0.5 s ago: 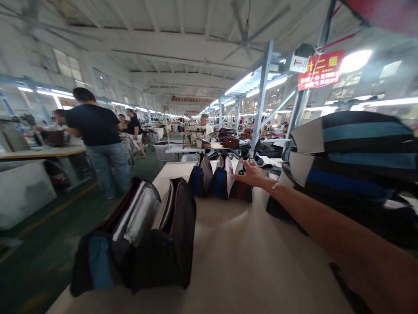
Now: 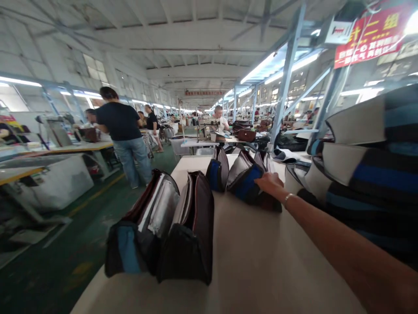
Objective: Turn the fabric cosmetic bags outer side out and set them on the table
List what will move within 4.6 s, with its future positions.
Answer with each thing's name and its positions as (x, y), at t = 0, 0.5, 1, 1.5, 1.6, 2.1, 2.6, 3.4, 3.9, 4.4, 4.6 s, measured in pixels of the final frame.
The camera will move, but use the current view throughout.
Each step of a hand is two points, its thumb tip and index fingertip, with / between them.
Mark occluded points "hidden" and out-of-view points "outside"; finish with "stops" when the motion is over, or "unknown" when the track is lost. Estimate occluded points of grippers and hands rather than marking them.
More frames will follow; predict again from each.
cosmetic bag with royal blue stripe and brown end: (248, 181) outside hidden hidden hidden hidden hidden hidden hidden hidden hidden
brown cosmetic bag with floral lining: (268, 173) outside outside stops

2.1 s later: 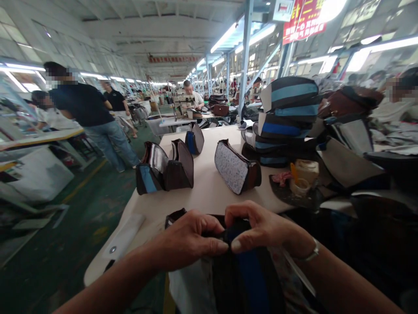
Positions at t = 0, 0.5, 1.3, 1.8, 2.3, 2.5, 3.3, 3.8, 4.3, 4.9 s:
cosmetic bag with royal blue stripe and brown end: (232, 270) (234, 269) (240, 267) (226, 263) (172, 302) (178, 295) (204, 279) stops
left hand: (227, 251)/(224, 255) (227, 241)/(221, 254) (232, 247)/(222, 257) (206, 232)/(198, 238) (173, 274)/(187, 262) (190, 265)/(186, 267) (211, 252)/(207, 255) (207, 247)/(204, 253) (206, 250)/(202, 252) (199, 246)/(199, 255)
right hand: (233, 249)/(233, 233) (230, 236)/(232, 238) (244, 218)/(240, 230) (220, 220)/(224, 225) (193, 284)/(202, 273) (201, 267)/(210, 264) (216, 237)/(227, 245) (216, 255)/(220, 249) (212, 251)/(216, 250) (213, 242)/(220, 249)

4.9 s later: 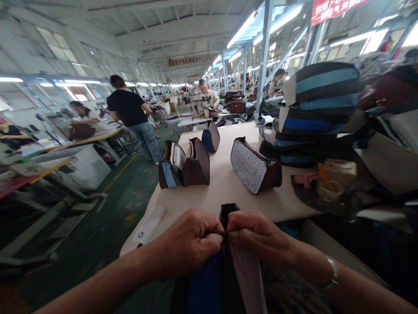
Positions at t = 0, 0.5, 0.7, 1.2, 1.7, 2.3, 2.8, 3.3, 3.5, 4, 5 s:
cosmetic bag with royal blue stripe and brown end: (221, 273) (223, 270) (227, 271) (219, 273) (220, 275) (218, 277) (218, 271) (210, 215) (214, 230) (220, 256) (240, 270)
left hand: (216, 241)/(216, 249) (213, 242)/(214, 246) (209, 242)/(212, 249) (213, 236)/(211, 235) (209, 244)/(212, 251) (220, 246)/(211, 261) (216, 213)/(216, 253) (228, 228)/(222, 227) (208, 198)/(215, 199) (207, 208)/(212, 232) (233, 248)/(228, 248)
right hand: (231, 238)/(237, 246) (227, 241)/(225, 243) (225, 240)/(224, 243) (226, 244)/(226, 245) (234, 243)/(226, 248) (230, 235)/(232, 245) (239, 236)/(236, 237) (226, 243)/(242, 241) (228, 222)/(238, 222) (238, 229)/(243, 229) (242, 244)/(243, 239)

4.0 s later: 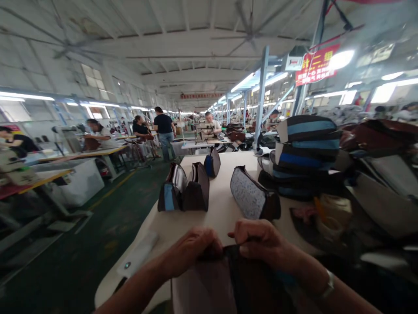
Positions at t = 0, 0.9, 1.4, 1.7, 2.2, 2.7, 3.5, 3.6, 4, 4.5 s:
cosmetic bag with royal blue stripe and brown end: (225, 281) (244, 299) (242, 292) (243, 296) (249, 300) (235, 288) (228, 309) stops
left hand: (215, 230)/(217, 257) (237, 275)/(232, 276) unknown
right hand: (243, 252)/(247, 254) (247, 269)/(247, 266) (241, 262)/(244, 262) (242, 268)/(243, 266) (253, 251)/(257, 264) (232, 240)/(236, 250) (233, 263)/(235, 274) (235, 277)/(236, 275) (235, 280)/(234, 275) (229, 275)/(231, 270)

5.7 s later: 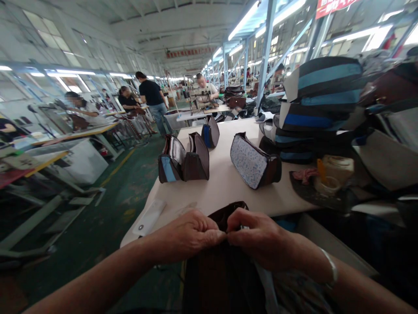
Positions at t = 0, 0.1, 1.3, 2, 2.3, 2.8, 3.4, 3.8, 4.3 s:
cosmetic bag with royal blue stripe and brown end: (225, 266) (227, 266) (230, 270) (218, 263) (221, 268) (223, 269) (216, 276) (222, 272) (226, 273)
left hand: (225, 232)/(207, 248) (229, 234)/(212, 249) (213, 237)/(211, 243) (194, 218)/(196, 223) (214, 240)/(217, 244) (212, 241)/(214, 247) (211, 249)/(215, 253) (213, 244)/(215, 249) (215, 242)/(216, 248)
right hand: (241, 241)/(232, 250) (237, 235)/(235, 240) (218, 233)/(223, 240) (222, 238)/(229, 249) (219, 232)/(227, 242) (230, 241)/(227, 230) (226, 241)/(218, 241) (229, 236)/(220, 239) (233, 240)/(229, 240)

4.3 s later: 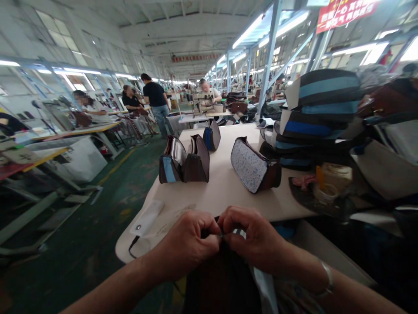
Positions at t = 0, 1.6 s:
right hand: (233, 240)/(229, 239) (225, 243)/(227, 248)

